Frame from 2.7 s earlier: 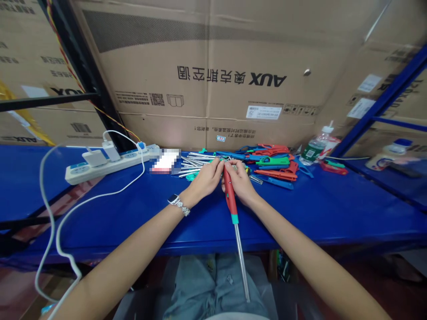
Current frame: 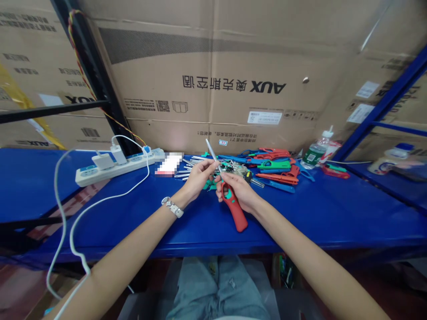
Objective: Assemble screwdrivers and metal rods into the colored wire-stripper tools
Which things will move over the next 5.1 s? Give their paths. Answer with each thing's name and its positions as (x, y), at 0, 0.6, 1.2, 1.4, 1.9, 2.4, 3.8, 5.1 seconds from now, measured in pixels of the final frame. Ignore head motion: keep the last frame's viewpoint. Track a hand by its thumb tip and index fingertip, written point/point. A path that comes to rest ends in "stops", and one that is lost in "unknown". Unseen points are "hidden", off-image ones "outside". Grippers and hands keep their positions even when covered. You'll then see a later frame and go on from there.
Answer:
red lighter main shell: (234, 206) (242, 208) (241, 208) (243, 209) (245, 212) (241, 213) (244, 209) (224, 174)
green plastic collar: (221, 172) (225, 171) (211, 154) (225, 165) (208, 147) hidden hidden hidden
metal lighter tube with igniter: (213, 154) (218, 152) (204, 142) (218, 149) (217, 160) (217, 167) (224, 157) (214, 126)
left hand: (222, 163)/(220, 168) (228, 169)/(227, 174) (214, 150)/(212, 155) (227, 163)/(226, 166) (208, 141)/(208, 145) (208, 135)/(213, 146) (211, 171)/(216, 167) (226, 176)/(220, 177)
right hand: (218, 172)/(217, 181) (223, 162)/(223, 177) (220, 169)/(221, 182) (224, 165)/(223, 180) (223, 169)/(222, 181) (220, 168)/(221, 181) (225, 165)/(226, 176) (218, 163)/(218, 167)

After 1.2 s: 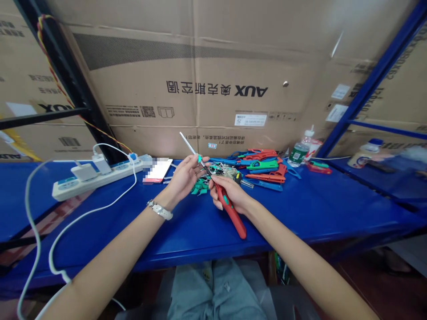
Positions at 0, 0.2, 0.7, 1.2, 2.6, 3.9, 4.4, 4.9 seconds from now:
red lighter main shell: (231, 212) (233, 212) (235, 215) (231, 216) (234, 212) (214, 178) (215, 162) (210, 158)
green plastic collar: (199, 159) (213, 169) (196, 153) hidden hidden hidden hidden hidden
metal lighter tube with igniter: (191, 148) (206, 154) (205, 165) (206, 171) (212, 161) (201, 131) (187, 150) (183, 155)
left hand: (202, 155)/(200, 160) (215, 167)/(215, 171) (196, 147)/(196, 151) (196, 140)/(201, 151) (201, 175)/(206, 171) (215, 180)/(210, 182) (210, 157)/(211, 160) (206, 156)/(205, 158)
right hand: (209, 174)/(210, 186) (212, 169)/(212, 185) (211, 174)/(212, 185) (208, 173)/(210, 186) (214, 170)/(216, 180) (206, 168)/(207, 172) (212, 162)/(207, 159) (207, 160)/(207, 161)

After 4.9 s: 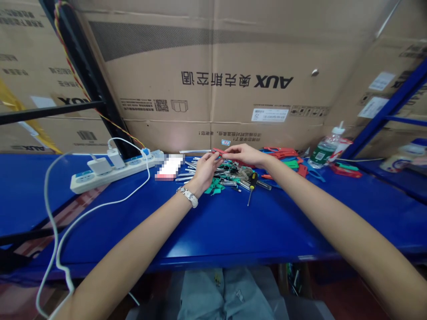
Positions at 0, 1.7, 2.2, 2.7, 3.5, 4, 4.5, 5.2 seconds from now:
red lighter main shell: (224, 155) (231, 161) (230, 161) (228, 159) (233, 158) (233, 166) (233, 177) (265, 152)
red lighter shell half with trigger guard: hidden (230, 153) (233, 154) (235, 154) (237, 153) (246, 150) (242, 171) (269, 153)
metal lighter tube with igniter: (196, 151) (193, 161) (193, 161) (192, 160) hidden hidden hidden hidden
left hand: (219, 152)/(219, 154) (210, 152)/(209, 156) (212, 152)/(209, 156) (205, 152)/(206, 156) (229, 161)/(231, 157) (232, 163)/(228, 161) (238, 135)/(235, 150) (258, 137)/(259, 144)
right hand: (222, 157)/(221, 158) (224, 149)/(228, 155) (227, 155)/(230, 152) unknown

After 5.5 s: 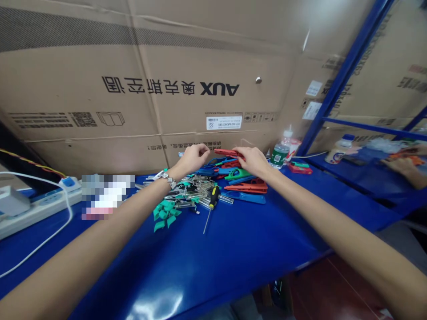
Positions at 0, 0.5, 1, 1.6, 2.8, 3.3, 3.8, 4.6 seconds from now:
red lighter main shell: (229, 154) (229, 159) hidden hidden hidden hidden hidden (227, 164)
red lighter shell half with trigger guard: (231, 152) (238, 155) hidden hidden hidden hidden hidden (229, 161)
left hand: (210, 152)/(210, 155) (202, 168)/(209, 167) (210, 170)/(214, 167) (173, 183)/(175, 187) (174, 204)/(176, 206) (182, 215)/(173, 219) (188, 192)/(179, 200) (222, 168)/(221, 166)
right hand: (239, 157)/(231, 153) (230, 168)/(225, 158) (224, 169)/(221, 168) (216, 177)/(214, 175) (207, 194)/(206, 196) (207, 196)/(205, 198) (220, 181)/(218, 182) (234, 167)/(230, 161)

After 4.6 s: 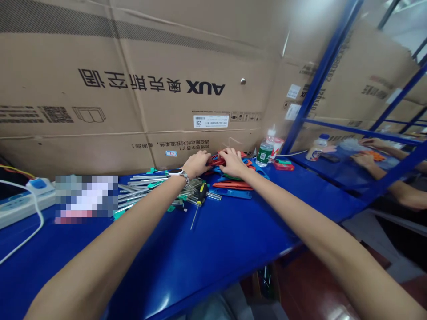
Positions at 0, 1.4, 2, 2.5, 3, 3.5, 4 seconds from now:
red lighter main shell: (215, 163) (159, 200) (171, 199) (174, 205) (172, 186) (174, 188) (175, 191)
red lighter shell half with trigger guard: (217, 159) (161, 198) (163, 189) (169, 181) (169, 181) (164, 219) (167, 226)
left hand: (210, 166)/(210, 164) (149, 209)/(152, 203) (155, 205)/(161, 194) (151, 219)/(157, 199) (158, 194)/(158, 184) (158, 198)/(156, 188) (152, 208)/(152, 199)
right hand: (222, 165)/(218, 159) (155, 205)/(152, 202) (168, 189)/(168, 188) (172, 186)/(174, 185) (178, 185)/(181, 186) (170, 218)/(173, 223) (176, 211)/(180, 215)

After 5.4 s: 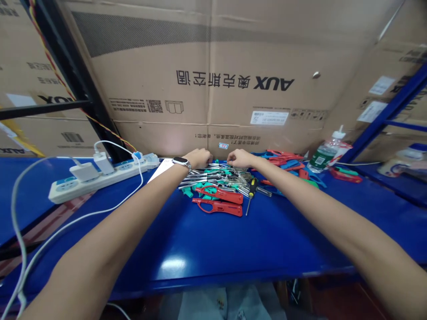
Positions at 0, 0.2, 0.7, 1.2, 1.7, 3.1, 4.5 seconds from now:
metal lighter tube with igniter: hidden hidden (213, 144) (214, 146) (210, 147) (212, 146) (199, 161)
left hand: (206, 164)/(209, 165) (210, 159)/(213, 158) (211, 146)/(214, 144) (213, 147)/(216, 145) (209, 150)/(210, 149) (210, 148)/(209, 150) (203, 162)/(194, 170)
right hand: (229, 164)/(227, 165) (230, 163)/(228, 163) (227, 152)/(226, 154) (225, 163)/(228, 158) (229, 159)/(229, 158) (226, 163)/(224, 162) (234, 177)/(231, 180)

